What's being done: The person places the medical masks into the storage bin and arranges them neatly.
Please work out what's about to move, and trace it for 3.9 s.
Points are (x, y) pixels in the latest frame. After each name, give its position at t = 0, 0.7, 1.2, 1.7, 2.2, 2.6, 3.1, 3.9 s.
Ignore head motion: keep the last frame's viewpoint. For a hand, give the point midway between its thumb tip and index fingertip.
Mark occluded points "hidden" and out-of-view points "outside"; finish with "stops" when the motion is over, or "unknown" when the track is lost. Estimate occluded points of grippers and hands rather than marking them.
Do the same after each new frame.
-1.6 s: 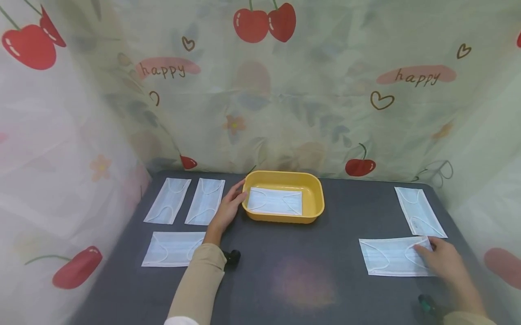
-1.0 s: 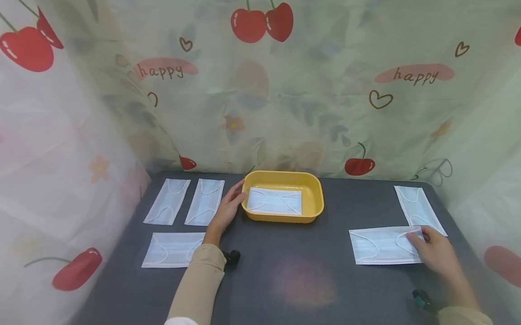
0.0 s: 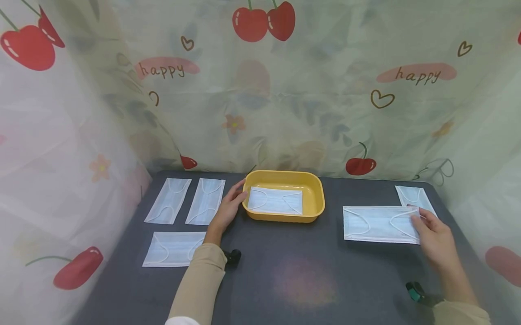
light blue medical mask: (381, 225) (382, 211) (372, 201) (350, 192) (334, 187) (325, 185) (313, 186) (289, 186)
right hand: (407, 210) (412, 198) (400, 191) (379, 183) (363, 176) (352, 175) (340, 175) (314, 173)

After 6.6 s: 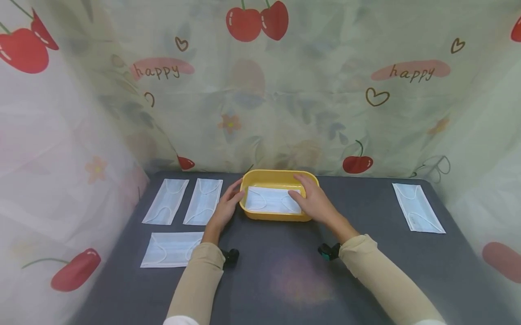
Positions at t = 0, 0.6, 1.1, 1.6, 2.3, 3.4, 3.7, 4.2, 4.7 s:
right hand: (290, 182) (296, 191) (310, 191) (328, 191) (354, 194) (394, 205) (404, 208) (415, 213) (417, 217)

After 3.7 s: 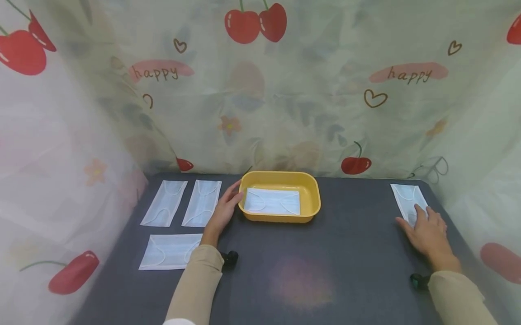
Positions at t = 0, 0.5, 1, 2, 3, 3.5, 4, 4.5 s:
light blue medical mask: (414, 206) (414, 208) (411, 209) (409, 212) (403, 207) (391, 204) (381, 195) (370, 189)
right hand: (402, 209) (413, 214) (415, 218) (416, 221) (419, 215) (410, 210) (401, 197) (393, 186)

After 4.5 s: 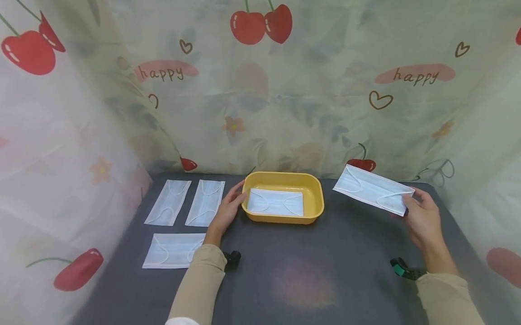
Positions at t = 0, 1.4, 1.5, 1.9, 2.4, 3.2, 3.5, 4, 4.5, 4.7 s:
light blue medical mask: (374, 190) (322, 185) (318, 185) (307, 185) (294, 189) (276, 192) (274, 194) (274, 197) (275, 199) (276, 201)
right hand: (397, 189) (351, 178) (345, 178) (334, 176) (320, 178) (300, 179) stops

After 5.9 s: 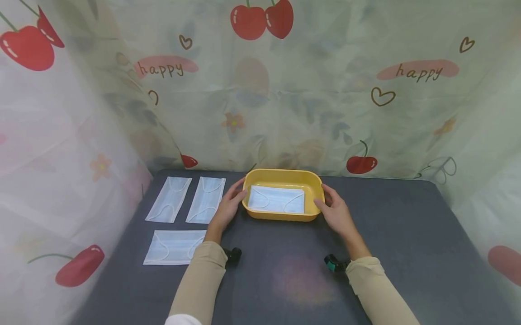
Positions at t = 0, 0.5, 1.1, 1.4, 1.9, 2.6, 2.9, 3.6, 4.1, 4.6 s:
left hand: (247, 183) (247, 183) (246, 181) (245, 182) (229, 185) (204, 196) (201, 200) (200, 203) (200, 200) (196, 192)

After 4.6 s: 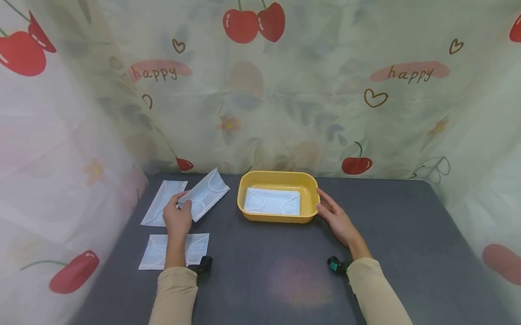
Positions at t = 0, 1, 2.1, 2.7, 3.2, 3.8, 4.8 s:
light blue medical mask: (204, 195) (217, 177) (256, 176) (269, 188) (274, 195) (274, 199) (273, 202)
left hand: (191, 195) (196, 173) (235, 166) (252, 174) (259, 178) (261, 182) (249, 181)

